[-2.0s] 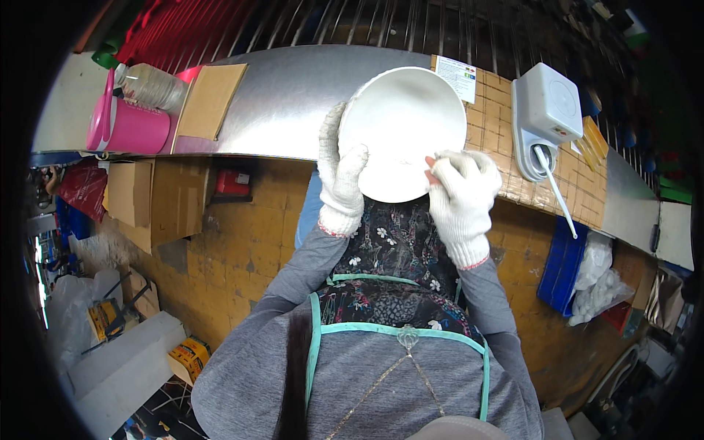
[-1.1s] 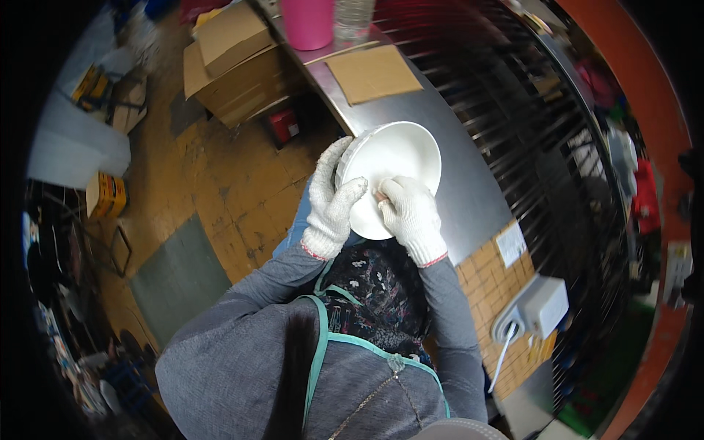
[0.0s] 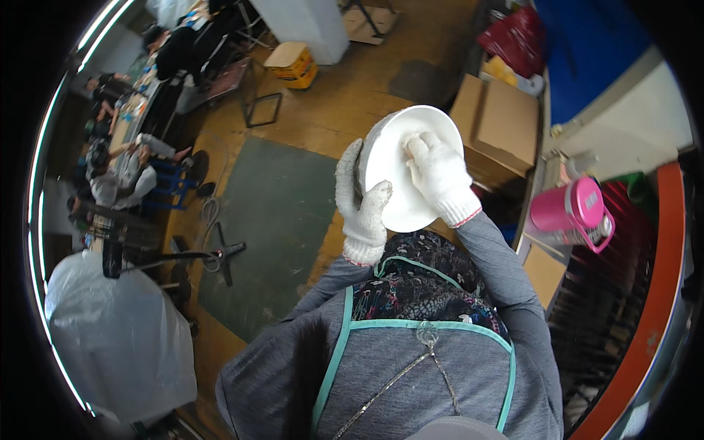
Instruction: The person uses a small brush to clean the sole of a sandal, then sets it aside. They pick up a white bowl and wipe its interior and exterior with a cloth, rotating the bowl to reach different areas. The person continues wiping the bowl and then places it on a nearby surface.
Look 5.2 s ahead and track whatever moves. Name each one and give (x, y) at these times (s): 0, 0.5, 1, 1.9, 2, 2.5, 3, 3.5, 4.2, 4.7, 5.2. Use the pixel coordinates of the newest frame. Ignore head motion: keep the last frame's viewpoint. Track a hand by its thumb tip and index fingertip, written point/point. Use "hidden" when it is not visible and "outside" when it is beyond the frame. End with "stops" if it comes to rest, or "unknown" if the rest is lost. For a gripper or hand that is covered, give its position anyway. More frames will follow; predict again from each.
white bowl: (409, 168) (303, 103) (165, 216) (183, 369) (193, 378) (266, 428) outside outside outside (200, 392) (223, 324)
left hand: (384, 185)/(357, 145) (286, 122)/(253, 113) (167, 233)/(151, 243) (191, 380)/(201, 391) (202, 387)/(213, 396) (267, 431)/(279, 427) outside outside (198, 431)/(204, 423) (183, 381)/(184, 366) (197, 319)/(206, 285)
right hand: (414, 160)/(410, 154) (306, 116)/(301, 111) (201, 230)/(191, 234) (139, 342)/(143, 347) (141, 353)/(146, 358) (207, 414)/(211, 416) outside outside outside (210, 403)/(212, 404) (242, 311)/(248, 308)

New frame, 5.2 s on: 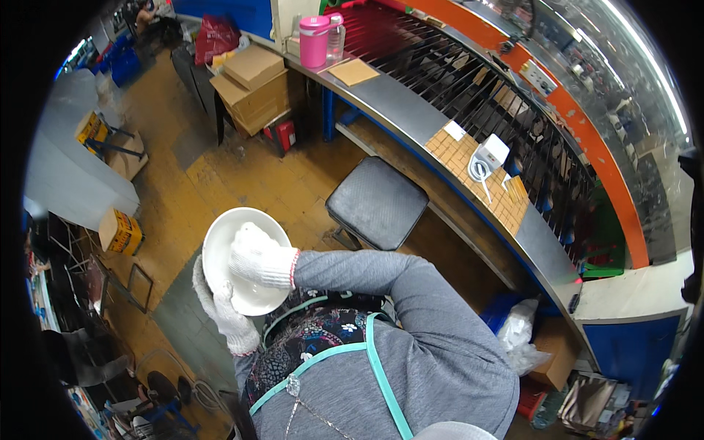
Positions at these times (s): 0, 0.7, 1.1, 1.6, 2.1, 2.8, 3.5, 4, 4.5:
white bowl: (246, 261) (174, 146) (166, 115) (177, 91) (172, 92) (173, 101) (175, 101) (177, 101) (170, 98)
left hand: (223, 281)/(201, 257) (153, 153)/(154, 138) (148, 122)/(152, 113) (154, 101)/(162, 99) (155, 106)/(170, 96) (160, 115)/(174, 102) (161, 115)/(175, 102) (161, 110)/(176, 103) (155, 106)/(169, 103)
right hand: (256, 270)/(255, 259) (166, 153)/(164, 155) (202, 127)/(220, 108) (197, 69)/(197, 77) (175, 59)/(170, 55) (166, 66)/(163, 67) (169, 68)/(166, 69) (178, 67)/(173, 70) (172, 77)/(171, 73)

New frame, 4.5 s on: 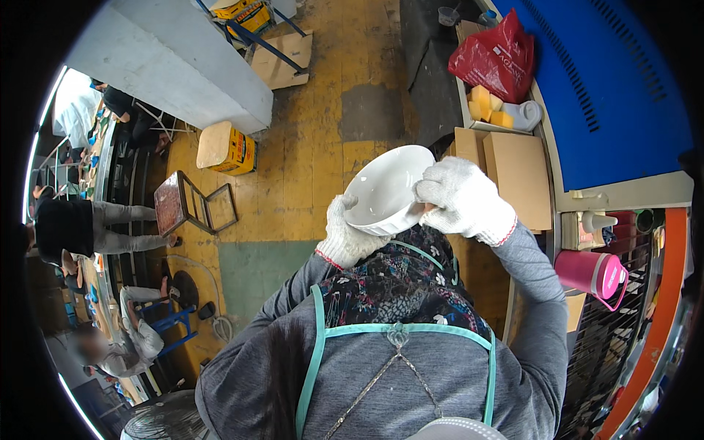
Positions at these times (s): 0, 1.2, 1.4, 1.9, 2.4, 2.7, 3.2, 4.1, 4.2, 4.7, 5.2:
white bowl: (389, 190) (395, 196) (394, 194) (394, 195) (387, 178) (387, 182) (385, 175) (327, 61) (333, 61) (390, 106) (364, 187)
left hand: (354, 194)/(383, 186) (368, 216)/(388, 224) (367, 215)/(390, 222) (380, 218)/(400, 223) (372, 210)/(393, 216) (365, 203)/(383, 209) (367, 201)/(369, 182) (306, 75)/(319, 83) (313, 70)/(324, 79) (377, 87)/(396, 84) (413, 149)/(421, 133)
right hand: (424, 216)/(427, 201) (424, 202)/(425, 176) (420, 195)/(417, 183) (418, 191)/(415, 183) (425, 167)/(427, 162) (439, 173)/(438, 166) (436, 180)/(436, 168) (329, 67)/(335, 59) (351, 84)/(355, 77) (414, 151)/(411, 142) (341, 188)/(357, 198)

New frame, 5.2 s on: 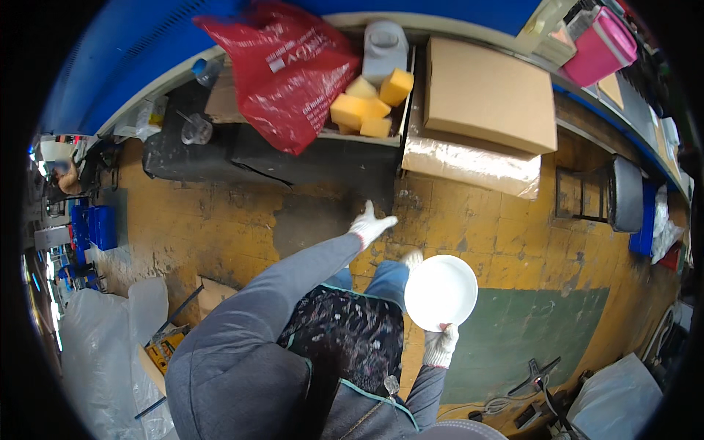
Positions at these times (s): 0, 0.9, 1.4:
white bowl: (441, 293) (403, 223) (351, 179)
black cloth cover: (321, 163) (288, 152) (277, 144)
left hand: (399, 220)/(369, 199) (261, 146)/(267, 137) (265, 129)/(259, 117)
right hand: (443, 325)/(450, 300) (421, 233)/(418, 220) (367, 181)/(365, 163)

